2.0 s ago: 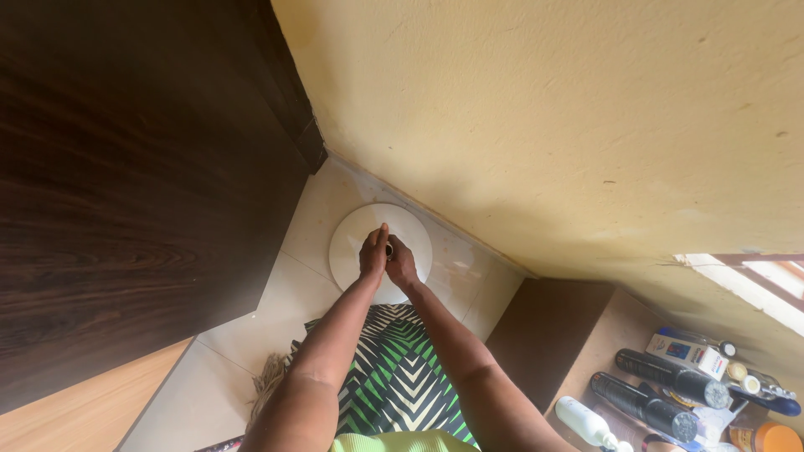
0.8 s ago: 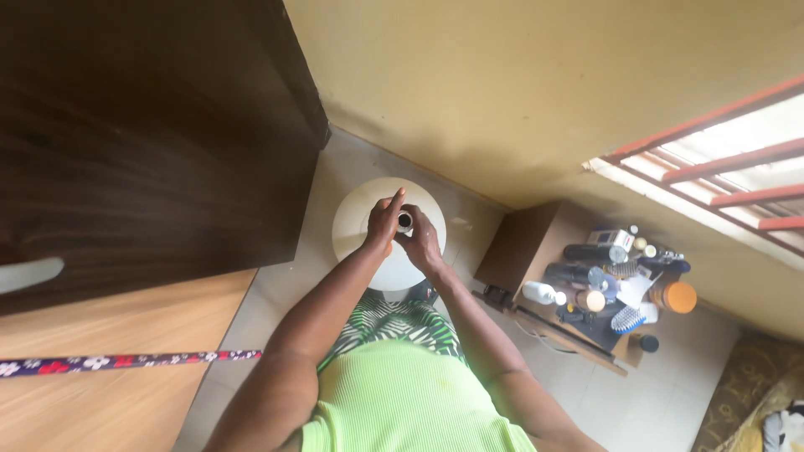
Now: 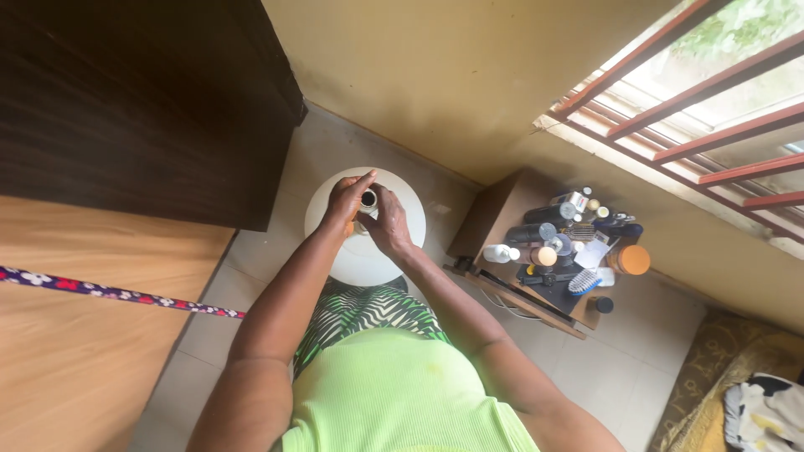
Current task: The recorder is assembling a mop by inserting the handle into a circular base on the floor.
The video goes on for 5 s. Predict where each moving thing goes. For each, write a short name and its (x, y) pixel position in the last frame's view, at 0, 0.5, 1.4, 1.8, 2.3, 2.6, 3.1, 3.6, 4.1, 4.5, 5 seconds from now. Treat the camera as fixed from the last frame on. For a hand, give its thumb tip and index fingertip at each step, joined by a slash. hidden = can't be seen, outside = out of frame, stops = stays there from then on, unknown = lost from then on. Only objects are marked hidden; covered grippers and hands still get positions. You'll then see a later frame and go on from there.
white stand with round base and pole: (364, 217) (390, 260) (382, 360) (425, 406) outside outside outside (598, 447) (639, 434) (721, 451) (763, 440)
left hand: (373, 171)/(376, 185) (398, 213)/(399, 222) (413, 320)/(408, 312) (468, 370)/(459, 357) (571, 438)/(551, 416) outside/(595, 442) outside (655, 438)/(629, 425) (696, 425)/(667, 412) (769, 431)/(740, 422) (793, 409)/(766, 405)
right hand: (359, 215)/(369, 184) (382, 257)/(394, 224) (382, 353)/(407, 332) (434, 400)/(461, 385) outside outside outside (613, 443)/outside (658, 432)/(699, 440) (735, 447)/(765, 444) (776, 441)/outside

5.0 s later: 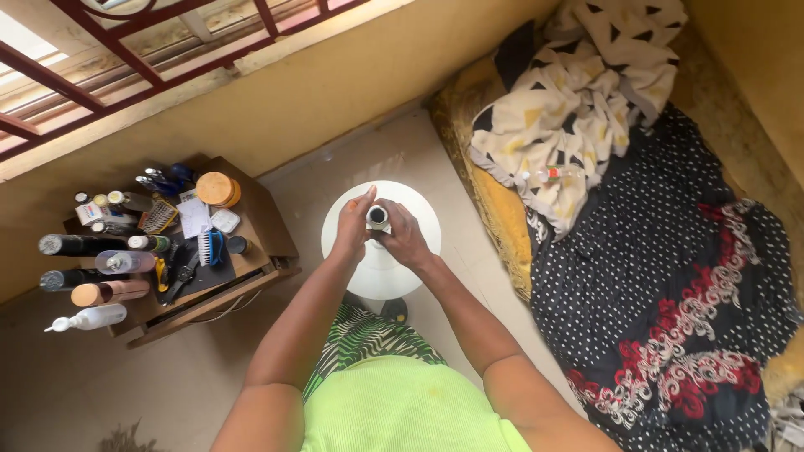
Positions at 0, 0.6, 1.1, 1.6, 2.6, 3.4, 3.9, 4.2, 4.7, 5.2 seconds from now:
white stand with round base and pole: (377, 236) (340, 207) (345, 187) (354, 181) (347, 180) (347, 176) (347, 173) (363, 182) stops
left hand: (371, 189)/(377, 198) (333, 157)/(336, 167) (336, 140)/(339, 150) (345, 140)/(347, 150) (334, 143)/(338, 155) (336, 144)/(339, 153) (343, 145)/(340, 151) (344, 146)/(338, 149) (344, 152)/(333, 149) (337, 155)/(324, 147)
right hand: (372, 232)/(375, 203) (326, 195)/(333, 165) (330, 170)/(334, 143) (341, 166)/(344, 144) (338, 168)/(338, 151) (339, 164)/(337, 149) (337, 155)/(338, 147) (338, 154)/(337, 148) (329, 158)/(329, 147) (317, 164)/(319, 152)

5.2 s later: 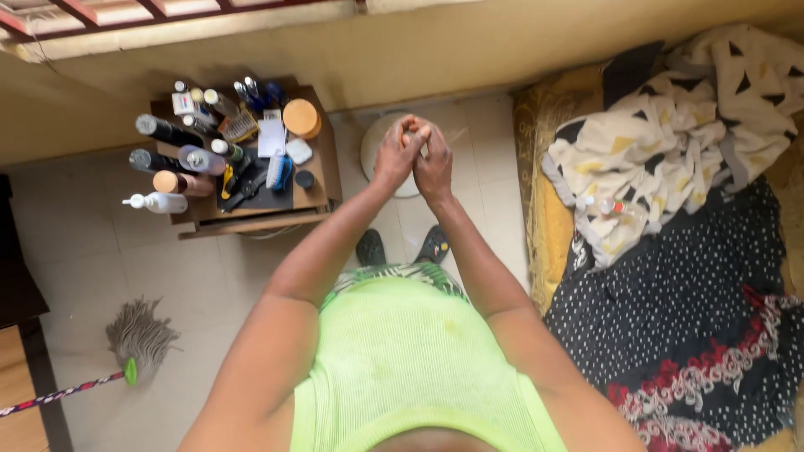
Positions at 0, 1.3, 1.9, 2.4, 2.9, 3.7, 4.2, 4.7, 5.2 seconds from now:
left hand: (426, 133)/(411, 120) (424, 185)/(401, 172) (357, 252)/(335, 243) (249, 353)/(228, 345) outside outside outside outside outside
right hand: (408, 140)/(413, 127) (426, 195)/(421, 177) (362, 253)/(357, 244) (248, 361)/(241, 348) outside outside outside outside outside

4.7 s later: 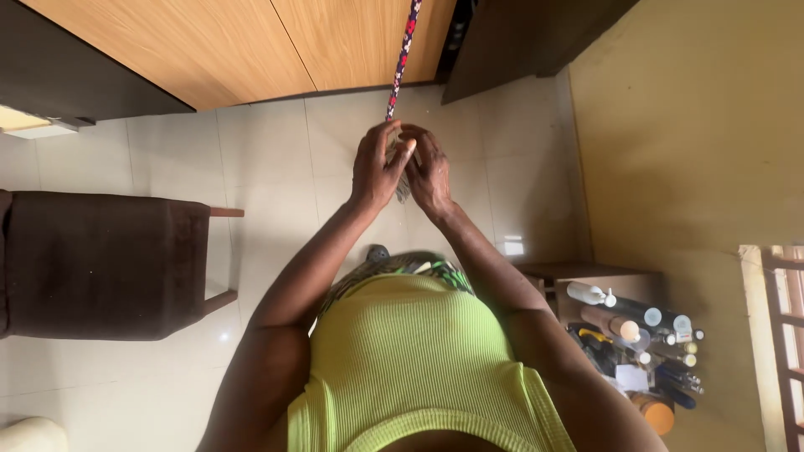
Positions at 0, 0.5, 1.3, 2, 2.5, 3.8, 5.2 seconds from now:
string mop with floral handle: (401, 69) (401, 69) (401, 69) (401, 69) outside outside (479, 23)
left hand: (413, 147)/(397, 124) (432, 90)/(417, 70) outside outside outside outside (512, 19)/(496, 24)
right hand: (404, 150)/(405, 133) (420, 92)/(422, 78) outside outside outside outside (445, 42)/(448, 37)

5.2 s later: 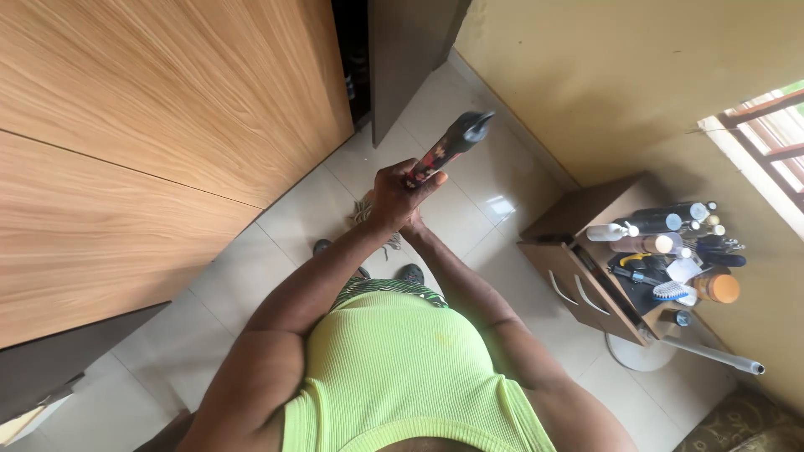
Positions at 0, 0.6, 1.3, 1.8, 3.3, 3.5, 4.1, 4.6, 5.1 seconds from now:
string mop with floral handle: (410, 181) (429, 185) (444, 200) (460, 186) (475, 121) (486, 108) (498, 117) (483, 104) (491, 82)
left hand: (442, 178)/(428, 182) (476, 198)/(444, 206) (508, 209)/(488, 211) (535, 191)/(513, 193) (557, 44)/(516, 56) (570, 37)/(537, 55) (573, 58)/(540, 69) (578, 25)/(532, 37) (579, 16)/(541, 32)
right hand: (383, 186)/(383, 176) (426, 182)/(418, 182) (455, 190)/(456, 194) (476, 179)/(477, 181) (474, 97)/(479, 102) (500, 83)/(499, 84) (507, 104)/(510, 99) (479, 79)/(486, 77) (504, 56)/(508, 59)

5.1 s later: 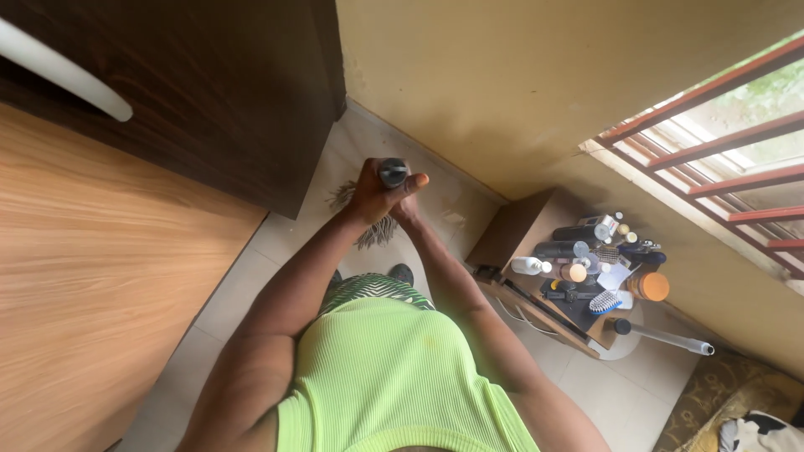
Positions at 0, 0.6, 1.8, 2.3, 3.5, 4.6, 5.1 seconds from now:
string mop with floral handle: (388, 185) (410, 198) (391, 176) (401, 186) (360, 208) (386, 228) (388, 226)
left hand: (426, 181)/(399, 193) (436, 190)/(412, 201) (424, 174)/(397, 187) (427, 171)/(402, 188) (381, 220)/(381, 213) (409, 229)/(383, 239) (426, 243)/(413, 242)
right hand: (387, 178)/(392, 175) (409, 205)/(417, 204) (393, 175)/(384, 172) (389, 201)/(399, 201) (353, 206)/(340, 192) (383, 226)/(389, 220) (387, 214)/(373, 212)

